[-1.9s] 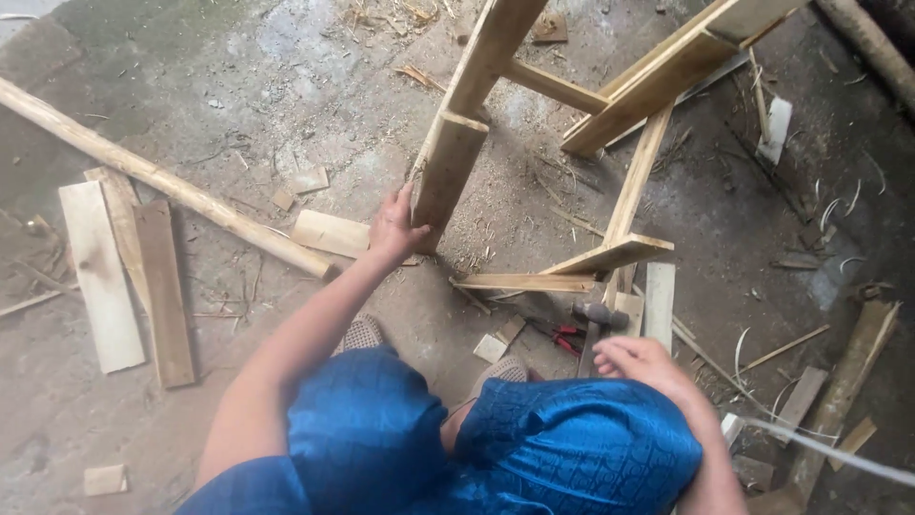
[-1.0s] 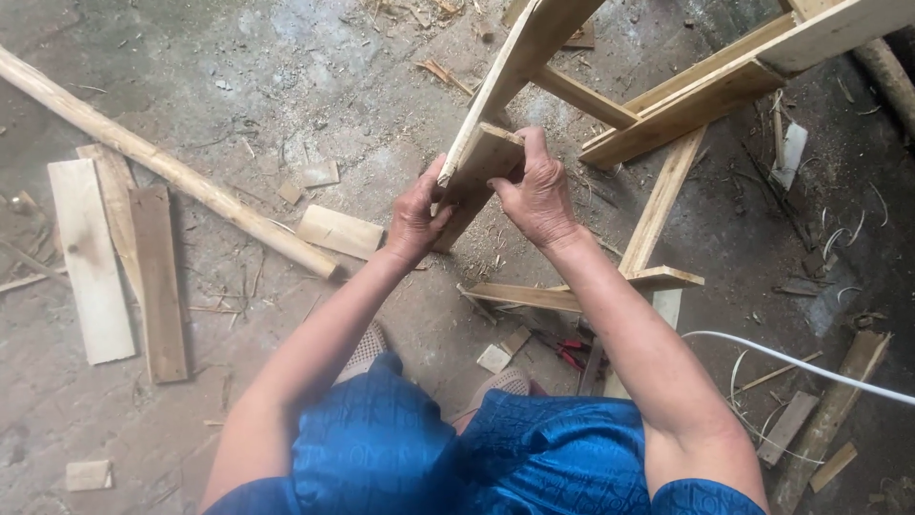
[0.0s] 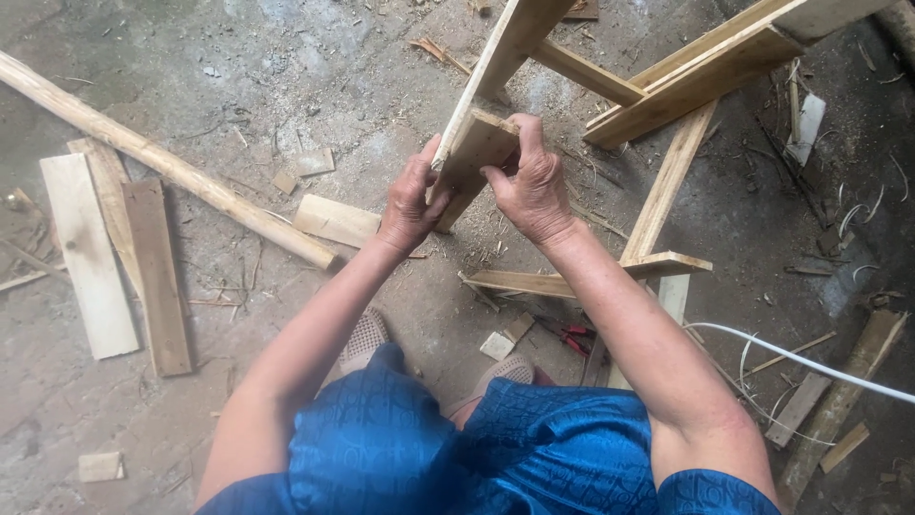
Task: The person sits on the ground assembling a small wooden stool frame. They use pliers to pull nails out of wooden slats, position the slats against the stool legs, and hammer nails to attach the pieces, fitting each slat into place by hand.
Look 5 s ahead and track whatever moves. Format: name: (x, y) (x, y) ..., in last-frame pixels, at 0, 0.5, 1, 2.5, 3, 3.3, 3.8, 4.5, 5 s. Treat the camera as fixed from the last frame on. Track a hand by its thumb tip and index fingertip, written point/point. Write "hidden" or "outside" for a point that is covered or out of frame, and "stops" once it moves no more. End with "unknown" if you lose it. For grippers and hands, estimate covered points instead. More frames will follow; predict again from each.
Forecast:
wooden stool frame: (586, 73) (583, 69) (583, 69) (565, 52) (568, 64) (570, 63) (564, 63) (561, 66) (554, 61)
short brown wooden slat: (523, 283) (523, 283) (523, 283) (537, 281) (558, 279) (560, 279) (544, 295) (575, 302) (560, 296)
left hand: (454, 187)/(438, 133) (412, 183)/(425, 128) (467, 160)/(469, 125) (683, 263)/(713, 255) (685, 268)/(716, 259) (683, 265)/(715, 259) (665, 268)/(698, 251) (681, 256)/(710, 253) (669, 256)/(676, 246)
right hand: (483, 167)/(505, 123) (543, 210)/(563, 152) (755, 360)/(767, 349) (556, 291)/(561, 272) (570, 291)/(587, 269) (572, 285)/(584, 265) (552, 285)/(557, 281) (557, 285)/(575, 298) (532, 297)/(549, 315)

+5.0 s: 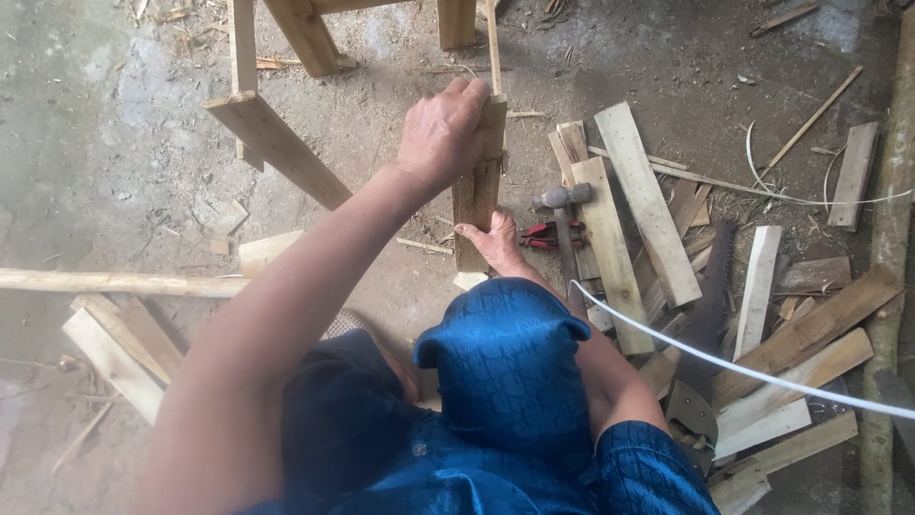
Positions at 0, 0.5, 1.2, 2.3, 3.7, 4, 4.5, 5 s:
wooden stool frame: (372, 4) outside (359, 10) (330, 23) (347, 25) (352, 13) (363, 7) (342, 10)
short brown wooden slat: (475, 212) (490, 197) (593, 215) (594, 241) (642, 238) (672, 243) (656, 263) (656, 263)
hammer with wooden handle: (563, 232) (563, 232) (563, 232) (563, 232) (609, 242) (641, 242) (630, 256) (630, 256)
red-handled pliers: (539, 236) (539, 236) (539, 236) (539, 236) (539, 236) (539, 236) (534, 234) (527, 253)
left hand: (487, 116)/(477, 103) (480, 117)/(482, 116) (488, 120)/(480, 108) (491, 113)/(477, 107) (478, 119)/(491, 69) (479, 119)/(488, 83) (476, 122)/(482, 79) (480, 113)/(478, 101)
right hand: (457, 227)/(482, 234) (506, 226)/(513, 226) (593, 253)/(606, 249) (481, 168)/(483, 169) (610, 292)/(621, 258) (624, 292)/(636, 260) (550, 252)/(543, 223) (534, 282)/(543, 254)

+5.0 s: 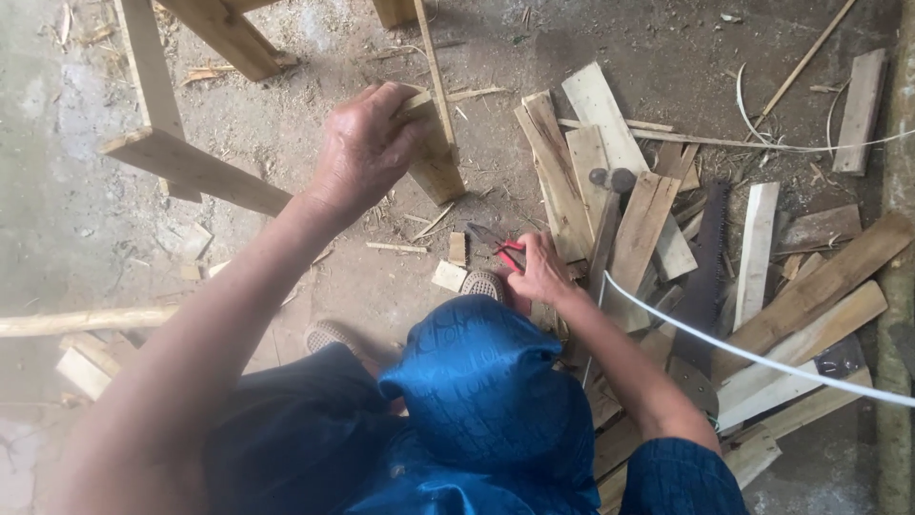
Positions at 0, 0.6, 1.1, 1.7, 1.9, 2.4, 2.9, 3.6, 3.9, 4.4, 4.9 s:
wooden stool frame: (250, 11) (228, 40) stops
red-handled pliers: (503, 250) (495, 241) (573, 379) (421, 370) (432, 305) (452, 251) (425, 266) (419, 266) (434, 267) (413, 294) (413, 294)
left hand: (425, 122)/(420, 108) (314, 119)/(237, 45) (145, 257)/(89, 218) (423, 360)/(434, 327) (435, 281)/(435, 273) (461, 229)/(456, 221) (438, 251)/(438, 244) (175, 257)/(192, 237) (146, 201)/(110, 129) (21, 183)/(129, 123) (139, 118)/(182, 118)
right hand: (516, 272)/(522, 241) (501, 289)/(503, 242) (610, 358)/(590, 315) (423, 370)/(452, 326) (414, 334)/(446, 297) (443, 284)/(451, 268) (412, 291)/(431, 267) (428, 286)/(429, 268) (440, 281)/(450, 271) (467, 301)/(467, 299) (507, 113)/(513, 106)

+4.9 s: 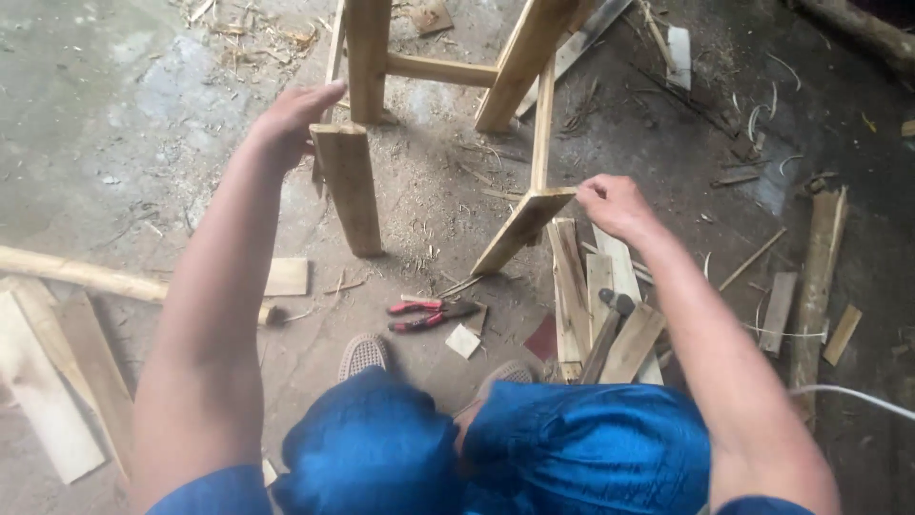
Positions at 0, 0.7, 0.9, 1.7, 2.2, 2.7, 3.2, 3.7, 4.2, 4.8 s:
wooden stool frame: (443, 72) (443, 77) (442, 71) (433, 66) (376, 78) (380, 99) (367, 118) (382, 113) (369, 105) (385, 131)
wooden stool leg board: (350, 189) (346, 201) (355, 199) (367, 212) (372, 235) (421, 217) (418, 242) (390, 215) (418, 230) (438, 244)
left hand: (341, 83)/(345, 98) (338, 91)/(332, 99) (337, 90)/(328, 91) (336, 123)/(334, 124) (322, 154)/(321, 159) (376, 167)/(380, 165) (377, 218)/(366, 209) (342, 194)/(313, 179) (298, 105)/(292, 64) (316, 73)/(341, 50)
right hand: (584, 196)/(581, 195) (531, 188)/(534, 185) (535, 182)/(539, 177) (561, 146)/(558, 130) (564, 127)/(545, 89) (543, 97)/(522, 39) (474, 142)/(453, 78) (457, 148)/(440, 88) (450, 162)/(437, 100) (499, 132)/(521, 103)

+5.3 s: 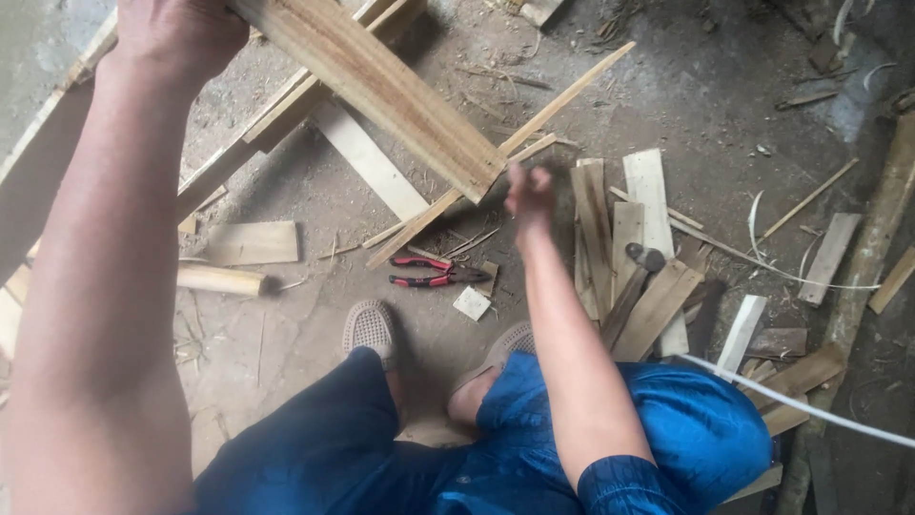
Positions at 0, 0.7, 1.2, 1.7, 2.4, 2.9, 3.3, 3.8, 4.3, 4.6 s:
wooden stool frame: (365, 79) (390, 100) (415, 105) (392, 105) (389, 103) (423, 127) (425, 128) (429, 134) stops
wooden stool leg board: (415, 223) (447, 188) (455, 186) (446, 198) (446, 204) (451, 206) (451, 200) (453, 204) (454, 218) (458, 208)
left hand: (211, 12)/(222, 0) (160, 85)/(171, 82) (147, 94)/(160, 97) unknown
right hand: (513, 162)/(535, 170) (490, 183)/(493, 173) (495, 184)/(500, 174) (528, 176)/(531, 165) (517, 166)/(507, 148) (531, 163)/(526, 146) (529, 166)/(509, 152) (532, 168)/(504, 151) (535, 168)/(510, 152) (533, 168)/(516, 149)

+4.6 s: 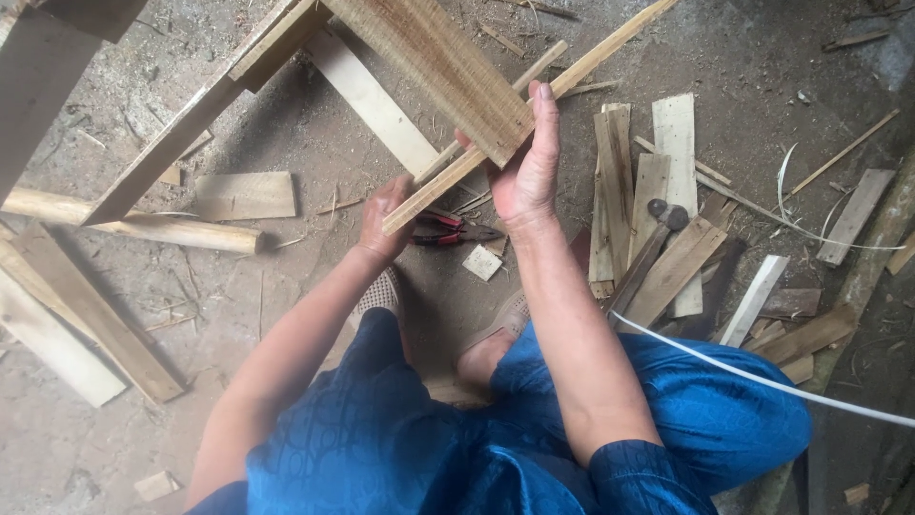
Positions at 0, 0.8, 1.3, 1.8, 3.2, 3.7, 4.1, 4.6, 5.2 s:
wooden stool leg board: (450, 152) (447, 138) (473, 187) (471, 194) (573, 175) (567, 180) stops
red-handled pliers: (452, 230) (452, 230) (452, 230) (452, 230) (452, 230) (454, 227) (450, 218) (452, 206) (448, 186)
left hand: (406, 175)/(417, 205) (408, 183)/(415, 184) (425, 210)/(421, 178) (423, 218)/(422, 169) (430, 211)/(428, 163) stops
right hand: (539, 100)/(517, 78) (540, 102)/(528, 76) (539, 97)/(527, 76) (563, 94)/(531, 63) (521, 170)/(540, 145) (434, 230)/(434, 245) (458, 232)/(460, 226) (470, 202)/(470, 197) (454, 221)/(464, 176)

